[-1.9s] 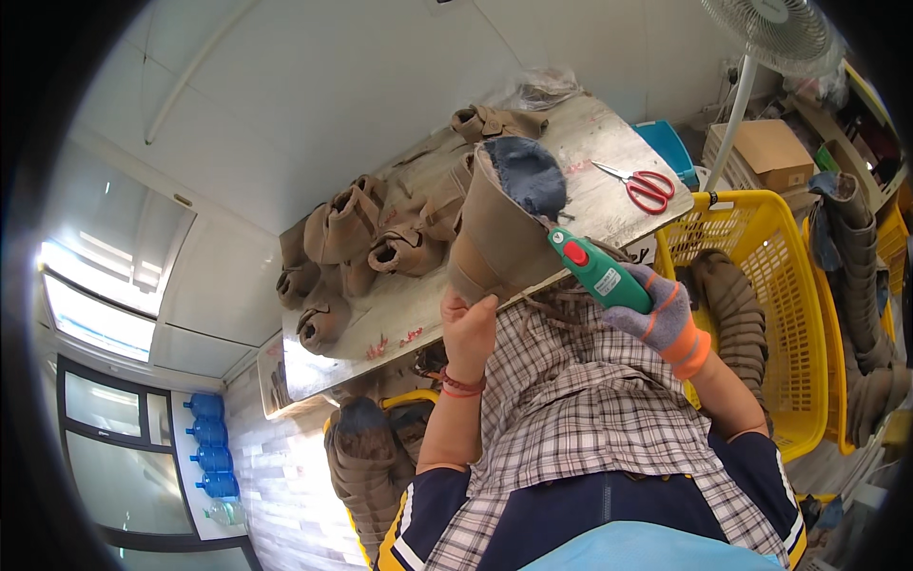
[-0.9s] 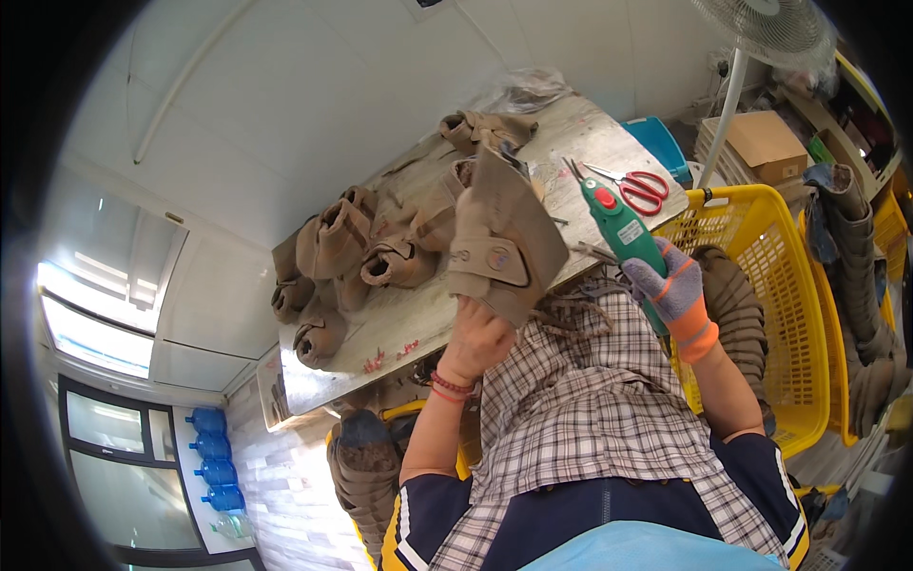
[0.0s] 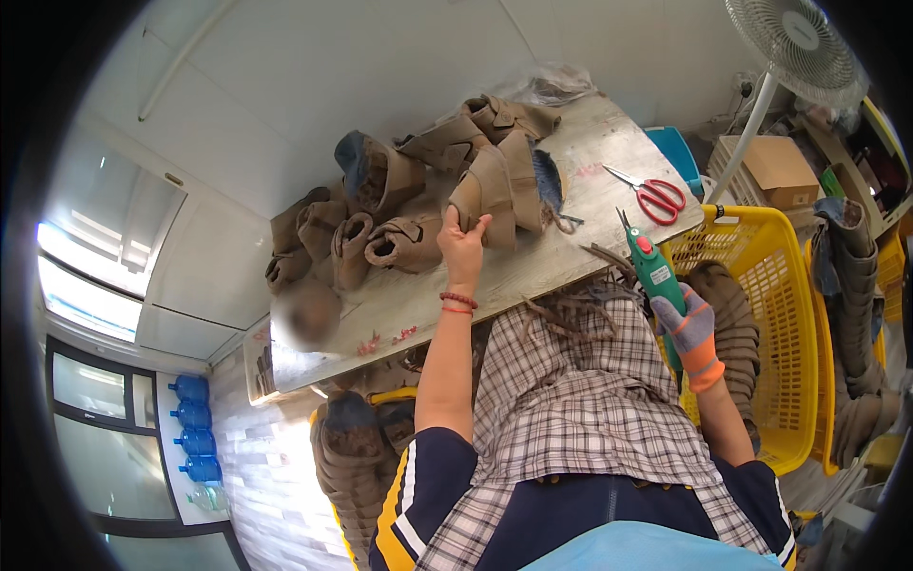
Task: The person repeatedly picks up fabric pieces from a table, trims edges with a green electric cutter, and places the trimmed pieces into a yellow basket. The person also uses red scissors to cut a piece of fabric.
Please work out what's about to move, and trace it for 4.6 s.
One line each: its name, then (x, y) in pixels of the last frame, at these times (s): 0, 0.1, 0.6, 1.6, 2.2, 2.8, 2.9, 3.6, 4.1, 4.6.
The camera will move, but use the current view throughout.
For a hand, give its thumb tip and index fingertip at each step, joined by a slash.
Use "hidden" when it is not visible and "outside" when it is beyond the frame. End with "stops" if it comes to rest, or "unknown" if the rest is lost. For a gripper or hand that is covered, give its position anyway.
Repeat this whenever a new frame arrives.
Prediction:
green electric cutter: (655, 273) (654, 273) (645, 279) (622, 322) (614, 325) (593, 316) (590, 308) (592, 267) (619, 232) (666, 248)
brown fabric boot upper: (485, 193) (464, 209) (480, 259) (467, 284) (481, 282) (482, 250) (485, 245) (491, 222) (510, 242) (328, 203)
left hand: (478, 221)/(465, 207) (481, 252)/(465, 239) (505, 308)/(495, 285) (404, 269)/(427, 257) (420, 265)/(444, 255) (422, 288)/(432, 253) (435, 294)/(436, 255) (518, 298)/(518, 275) (523, 316)/(538, 295) (439, 211)/(443, 212)
right hand: (652, 300)/(656, 291) (654, 303)/(658, 293) (644, 307)/(650, 297) (629, 349)/(648, 302) (621, 356)/(637, 306) (599, 356)/(610, 300) (593, 354)/(603, 298) (594, 311)/(603, 274) (619, 267)/(622, 251) (662, 280)/(664, 271)

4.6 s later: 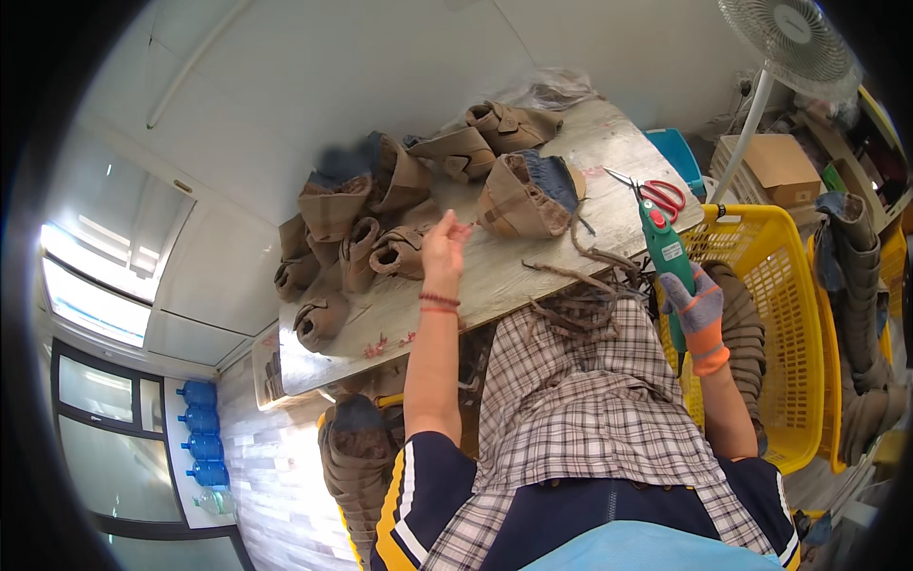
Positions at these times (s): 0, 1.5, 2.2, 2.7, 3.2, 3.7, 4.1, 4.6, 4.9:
green electric cutter: (666, 246) (608, 282) (607, 301) (600, 294) (594, 268) (607, 240) (620, 222) (607, 211) (609, 221)
brown fabric boot upper: (528, 196) (465, 251) (487, 257) (507, 238) (507, 209) (507, 197) (532, 211) (542, 235) (521, 230)
left hand: (448, 214)/(451, 215) (407, 245)/(419, 235) (434, 250)/(444, 243) (453, 245)/(468, 225) (490, 266)/(486, 234) (524, 275)/(531, 255) (530, 296)/(553, 274) (552, 311)/(557, 292) (526, 299)/(533, 279)
right hand: (663, 277)/(666, 269) (616, 315)/(630, 265) (615, 331)/(629, 281) (602, 330)/(620, 278) (595, 310)/(605, 265) (604, 279)/(616, 251) (617, 258)/(622, 246) (615, 241)/(617, 243) (612, 247)/(621, 241)

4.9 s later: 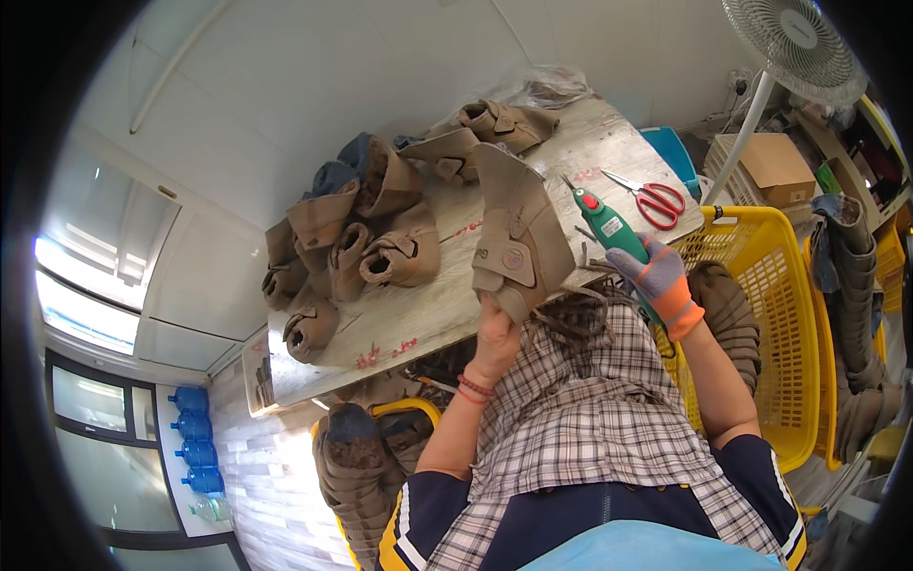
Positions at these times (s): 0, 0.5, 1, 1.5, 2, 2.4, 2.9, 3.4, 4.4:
green electric cutter: (611, 228) (568, 187) (595, 192) (595, 192) (595, 192) (595, 192) (595, 192) (595, 192) (578, 199)
brown fabric boot upper: (516, 236) (407, 109) (395, 116) stops
brown fabric boot upper: hidden hidden hidden hidden hidden hidden (716, 425) (767, 259) (425, 247)
brown fabric boot upper: hidden hidden hidden hidden hidden hidden hidden (809, 265) (450, 207)
brown fabric boot upper: hidden hidden hidden hidden hidden hidden hidden (820, 279) (475, 202)
brown fabric boot upper: hidden hidden hidden hidden hidden hidden hidden (859, 284) (592, 173)
left hand: (522, 306)/(529, 287) (405, 127)/(394, 119) (424, 141)/(399, 128) (535, 279)/(542, 262) (538, 279)/(544, 265) (536, 284)/(544, 267) (542, 280)/(551, 264) (728, 331)/(732, 280) (451, 291)/(435, 271)
right hand: (611, 253)/(618, 246) (573, 214)/(589, 183) (761, 290)/(766, 286) (735, 470)/(740, 452) (743, 407)/(742, 416) (735, 430)/(726, 423) (737, 452)/(733, 449) (782, 296)/(784, 273) (578, 220)/(587, 192)

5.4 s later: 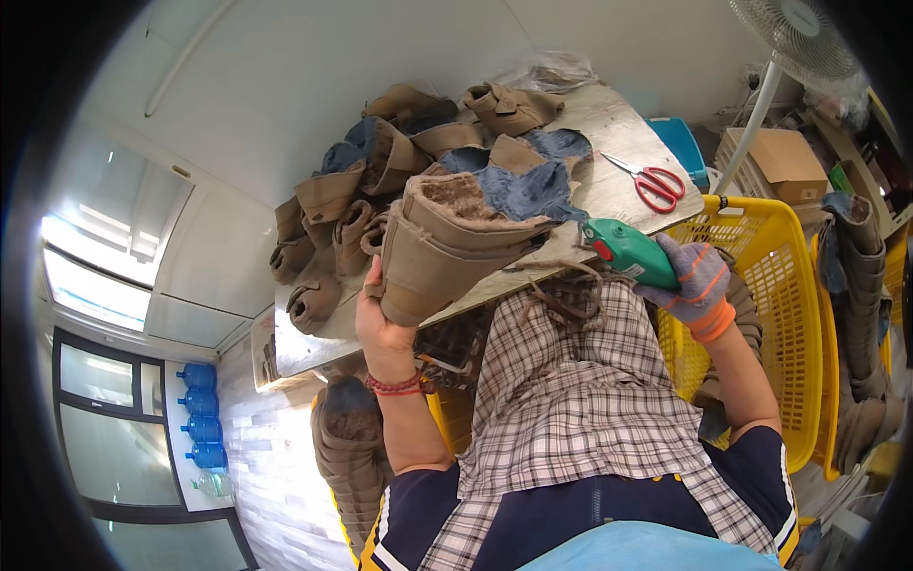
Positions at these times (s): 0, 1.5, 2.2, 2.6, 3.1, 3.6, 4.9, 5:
green electric cutter: (629, 253) (589, 249) (579, 209) (620, 189) (620, 218) (629, 242) (573, 204) (575, 202)
brown fabric boot upper: (449, 250) (471, 216) (459, 202) (449, 182) (359, 149) (369, 135) stops
brown fabric boot upper: (464, 226) (478, 183) (484, 142) (485, 131) (457, 202) (467, 190) (465, 156) (463, 157)
left hand: (372, 264)/(388, 244) (436, 265)/(430, 230) (490, 285)/(504, 261) (450, 263)/(418, 240) (310, 151)/(323, 142) (397, 188)/(416, 172) (490, 227)/(490, 205) (493, 230)/(494, 208)
right hand: (640, 289)/(664, 236) (595, 293)/(615, 242) (583, 248)/(599, 223) (626, 221)/(629, 211) (616, 259)/(644, 216) (632, 276)/(660, 229) (575, 242)/(592, 213) (575, 240)/(592, 213)

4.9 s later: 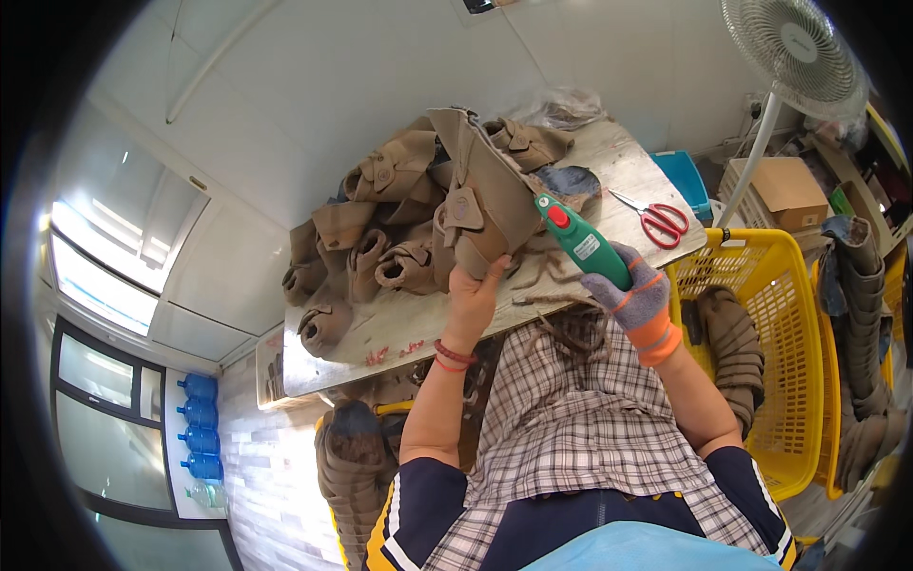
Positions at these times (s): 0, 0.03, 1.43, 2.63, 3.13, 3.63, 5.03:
green electric cutter: (583, 243) (585, 240) (617, 267) (582, 308) (566, 290) (568, 269) (664, 253)
brown fabric boot upper: (485, 196) (482, 196) (390, 174) (390, 174) (390, 174) (390, 174) hidden
brown fabric boot upper: hidden hidden (485, 237) (471, 265) (457, 235) (469, 232) (386, 162)
left hand: (505, 263)/(506, 242) (507, 265)/(509, 245) (469, 257)/(460, 250) (412, 266)/(423, 258) (426, 283)/(418, 258) (486, 301)/(474, 282) (509, 216)/(514, 225)
right hand: (584, 279)/(601, 251) (585, 277)/(601, 251) (625, 295)/(640, 276) (589, 338)/(608, 289) (570, 328)/(587, 285) (574, 306)/(585, 274) (667, 274)/(668, 275)

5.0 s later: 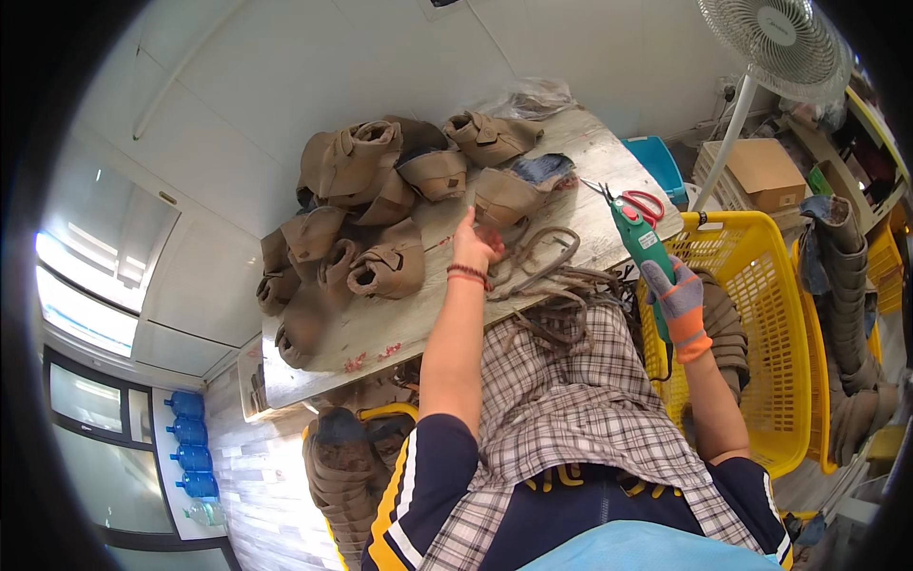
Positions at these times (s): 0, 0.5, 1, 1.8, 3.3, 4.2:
green electric cutter: (643, 243) (649, 273) (662, 280) (614, 282) (571, 289) (584, 253)
brown fabric boot upper: (516, 191) (524, 235) (535, 256) (454, 260) (486, 246) (499, 235)
left hand: (480, 210)/(486, 219) (519, 267)/(513, 260) (534, 303)/(525, 290) (392, 249)/(406, 234) (437, 270)/(452, 242) (528, 316)/(535, 297)
right hand: (647, 264)/(649, 264) (654, 293)/(656, 295) (665, 300)/(665, 306) (616, 315)/(636, 281) (575, 327)/(591, 284) (588, 284)/(599, 267)

